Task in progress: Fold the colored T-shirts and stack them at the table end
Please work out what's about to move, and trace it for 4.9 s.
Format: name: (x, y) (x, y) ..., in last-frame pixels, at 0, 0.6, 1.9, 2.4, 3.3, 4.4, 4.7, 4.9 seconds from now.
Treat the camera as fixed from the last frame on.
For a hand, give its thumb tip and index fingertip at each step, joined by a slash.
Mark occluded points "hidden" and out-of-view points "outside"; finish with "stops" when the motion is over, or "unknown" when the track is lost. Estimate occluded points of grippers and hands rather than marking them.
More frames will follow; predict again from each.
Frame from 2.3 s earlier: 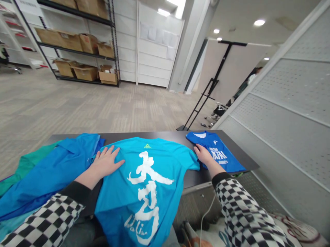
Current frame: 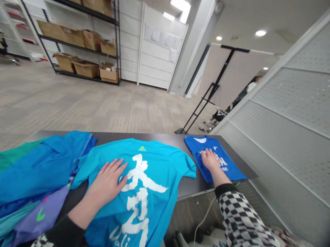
turquoise Dalian T-shirt: (137, 191) (138, 187) (149, 180) (150, 182) (147, 182) (149, 179) (147, 181) (150, 180)
folded royal blue Yantai T-shirt: (215, 158) (216, 154) (217, 157) (217, 157) (217, 157) (221, 153) (221, 156) (221, 156)
left hand: (126, 175)/(127, 163) (126, 176)/(127, 164) (112, 165)/(109, 153) (120, 165)/(114, 143) (136, 157)/(133, 144) (136, 159)/(132, 146) unknown
right hand: (202, 150)/(206, 147) (202, 147)/(210, 145) (171, 160)/(174, 146) (173, 158)/(177, 145) (168, 160)/(174, 145) (209, 150)/(213, 146) (179, 150)/(182, 143) (177, 155)/(182, 145)

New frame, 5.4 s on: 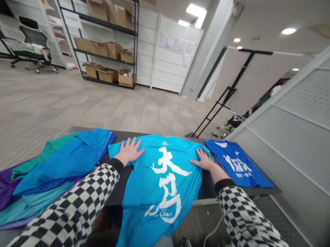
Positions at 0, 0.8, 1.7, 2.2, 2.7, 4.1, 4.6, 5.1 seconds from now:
turquoise Dalian T-shirt: (164, 180) (162, 180) (161, 185) (163, 188) (163, 188) (165, 183) (164, 183) (165, 177)
left hand: (145, 147)/(141, 139) (124, 196)/(127, 195) (124, 220)/(129, 218) (133, 243)/(135, 236) outside (135, 166)/(135, 155) stops
right hand: (190, 160)/(197, 148) (198, 209)/(196, 216) (191, 212)/(193, 214) (203, 217)/(199, 216) (215, 215)/(212, 216) (202, 152)/(205, 146) (193, 148)/(193, 143) (196, 137)/(189, 137)

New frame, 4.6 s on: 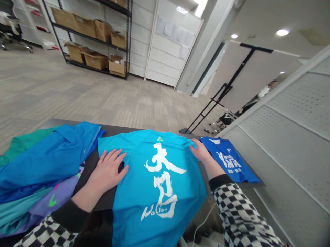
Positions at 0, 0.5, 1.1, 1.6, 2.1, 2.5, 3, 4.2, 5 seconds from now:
turquoise Dalian T-shirt: (159, 182) (159, 175) (161, 174) (158, 176) (158, 177) (157, 177) (159, 176) (159, 176) (156, 177)
left hand: (126, 166)/(127, 154) (126, 167)/(127, 155) (132, 156)/(131, 149) (168, 136)/(167, 138) (165, 133)/(164, 134) (166, 131)/(164, 132) (173, 135)/(174, 132) (184, 143)/(180, 133) (174, 132)/(171, 131)
right hand: (189, 145)/(189, 140) (192, 134)/(184, 134) (194, 135)/(188, 136) (192, 136)/(186, 137) (191, 137)/(186, 137) (192, 136)/(187, 136) (193, 135)/(187, 135) (187, 138)/(186, 137) (188, 141)/(186, 139)

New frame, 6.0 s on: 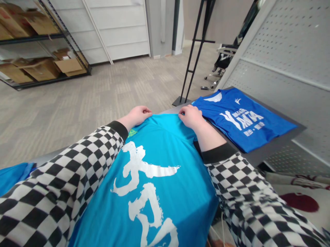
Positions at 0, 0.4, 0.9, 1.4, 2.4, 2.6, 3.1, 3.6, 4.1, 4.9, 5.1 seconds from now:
left hand: (153, 115)/(151, 115) (151, 113)/(150, 116) (161, 118)/(162, 115) (162, 116)/(162, 116) (164, 112)/(161, 112) (183, 118)/(182, 115) (196, 139)/(194, 141) (199, 137)/(196, 139) (199, 143)/(196, 144) stops
right hand: (180, 114)/(180, 115) (180, 118)/(179, 117) (176, 118)/(176, 119) (181, 119)/(181, 119) (197, 109)/(198, 110) (203, 103)/(202, 105) (189, 110)/(187, 113) (193, 114)/(196, 115) (191, 112)/(193, 113) (194, 118)/(195, 116) (194, 118)/(196, 116)

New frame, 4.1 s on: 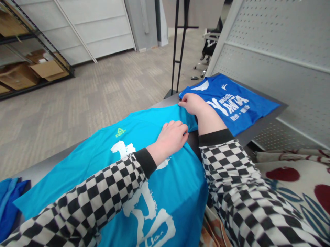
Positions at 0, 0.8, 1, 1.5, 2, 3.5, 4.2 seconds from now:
right hand: (178, 103)/(181, 105) (182, 109)/(184, 107) (182, 109)/(184, 107) (184, 108)/(186, 109) (184, 109)/(185, 106) (184, 107)/(187, 108) (185, 105)/(186, 105)

